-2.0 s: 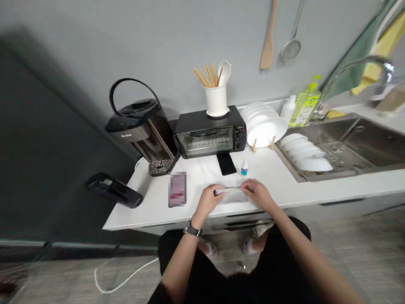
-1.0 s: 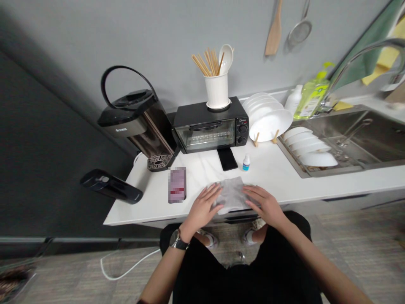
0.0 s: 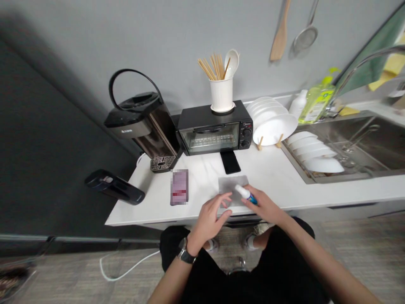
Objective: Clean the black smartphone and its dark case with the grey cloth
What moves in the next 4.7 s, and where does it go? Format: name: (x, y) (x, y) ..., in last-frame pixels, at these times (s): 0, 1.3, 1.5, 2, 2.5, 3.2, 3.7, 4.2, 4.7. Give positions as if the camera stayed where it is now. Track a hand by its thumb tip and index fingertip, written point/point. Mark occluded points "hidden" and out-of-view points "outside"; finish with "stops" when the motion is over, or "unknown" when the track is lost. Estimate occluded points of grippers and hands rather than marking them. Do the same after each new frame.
small white spray bottle with blue label: (247, 195) (297, 220) (280, 212) (249, 188) (246, 184) (252, 217) (258, 215) (266, 155) (265, 153)
left hand: (231, 210)/(232, 195) (215, 186)/(214, 196) (215, 189)/(213, 198) (216, 189)/(213, 199) (216, 189)/(213, 199) (250, 222)/(238, 221) (249, 213)/(242, 211) (228, 197)/(226, 186) (236, 188)/(236, 178)
right hand: (242, 199)/(239, 194) (298, 206)/(284, 193) (277, 202)/(270, 187) (245, 189)/(239, 182) (245, 186)/(238, 178) (253, 222)/(240, 208) (254, 216)/(246, 206) (259, 158)/(265, 146) (264, 183)/(279, 169)

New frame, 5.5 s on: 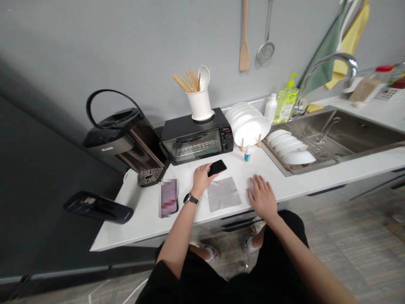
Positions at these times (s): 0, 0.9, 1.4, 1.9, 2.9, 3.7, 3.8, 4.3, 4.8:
black smartphone: (216, 167) (220, 165) (221, 166) (220, 165) (216, 162) (217, 162) (217, 162) (229, 169) (219, 166)
left hand: (216, 174)/(213, 164) (220, 173)/(217, 158) (221, 175)/(218, 159) (225, 174)/(218, 154) (221, 171)/(210, 150) (222, 171)/(215, 153) (222, 171)/(215, 153) (230, 179)/(227, 158) (221, 174)/(218, 155)
right hand: (249, 189)/(251, 179) (223, 152)/(218, 157) (224, 153)/(221, 156) (220, 159)/(215, 156) (222, 157)/(218, 155) (222, 156)/(222, 153) (222, 155)/(221, 152) (219, 159)/(217, 158) (221, 153)/(219, 158)

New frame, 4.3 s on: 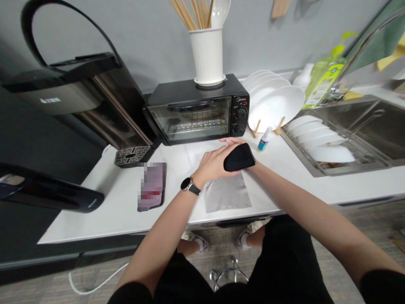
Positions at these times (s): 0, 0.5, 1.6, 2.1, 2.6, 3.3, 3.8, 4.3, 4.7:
grey cloth: (227, 193) (227, 193) (227, 193) (227, 193) (227, 193) (227, 193) (227, 193) (227, 193) (236, 193)
black smartphone: (239, 158) (225, 151) (212, 136) (192, 138) (209, 153) (219, 152) (215, 154) (215, 159) (215, 159)
dark phone case: hidden hidden (220, 155) (220, 161) (235, 184) (230, 179) (224, 174) (220, 172) (196, 183)
left hand: (237, 171)/(237, 142) (225, 163)/(225, 137) (221, 150)/(209, 126) (180, 129)/(209, 125) (218, 151)/(219, 144) (221, 159)/(224, 144) (222, 155)/(224, 145) (220, 178)/(218, 176) (191, 185)/(187, 193)
right hand: (226, 141)/(223, 140) (230, 134)/(226, 141) (228, 143)/(230, 135) (228, 145)/(226, 139) (229, 156)/(222, 154) (229, 152)/(221, 149) (228, 150)/(221, 147) (223, 150)/(217, 146) (230, 174)/(228, 163)

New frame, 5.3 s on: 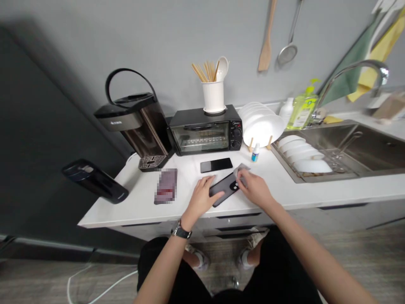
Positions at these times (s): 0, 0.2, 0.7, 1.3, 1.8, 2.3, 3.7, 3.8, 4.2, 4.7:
grey cloth: (242, 171) (234, 180) (223, 185) (233, 179) (245, 182) (222, 189) (224, 184) (219, 188) (240, 180) (222, 191)
dark phone case: (224, 188) (222, 191) (235, 181) (232, 185) (231, 183) (234, 184) (235, 183) (233, 184) (231, 186) (235, 185)
left hand: (222, 193)/(218, 177) (220, 206)/(217, 181) (224, 198)/(221, 171) (225, 197)/(222, 172) (226, 199)/(221, 172) (221, 199)/(219, 173) (221, 199)/(221, 174) (219, 200)/(221, 175) (226, 201)/(223, 174) (223, 201)/(222, 175)
right hand: (239, 180)/(239, 180) (229, 191)/(228, 186) (215, 201)/(216, 198) (221, 192)/(226, 185) (240, 190)/(242, 186) (215, 204)/(219, 205) (210, 200)/(218, 194) (207, 206)/(215, 202) (239, 190)/(241, 180) (219, 207)/(221, 203)

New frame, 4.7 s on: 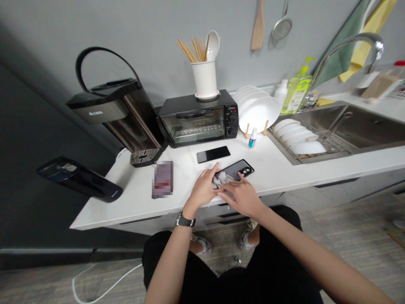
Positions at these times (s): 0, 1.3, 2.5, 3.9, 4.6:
grey cloth: (221, 179) (219, 178) (234, 166) stops
right hand: (219, 194)/(221, 191) (209, 196)/(213, 186) (232, 175)/(235, 166) (243, 173)/(239, 168) (238, 176)/(238, 169)

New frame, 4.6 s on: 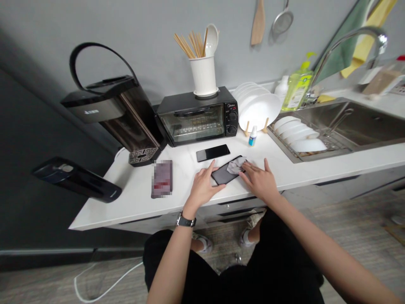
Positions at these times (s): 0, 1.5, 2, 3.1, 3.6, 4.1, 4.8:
grey cloth: (237, 165) (232, 162) (233, 160) (226, 174) (217, 178) (223, 169) (222, 171)
right hand: (238, 174)/(238, 168) (228, 172)/(230, 163) (230, 168)/(232, 160) (228, 181)/(225, 173) (212, 198)/(215, 185) (212, 185)/(217, 173) (210, 188)/(214, 175)

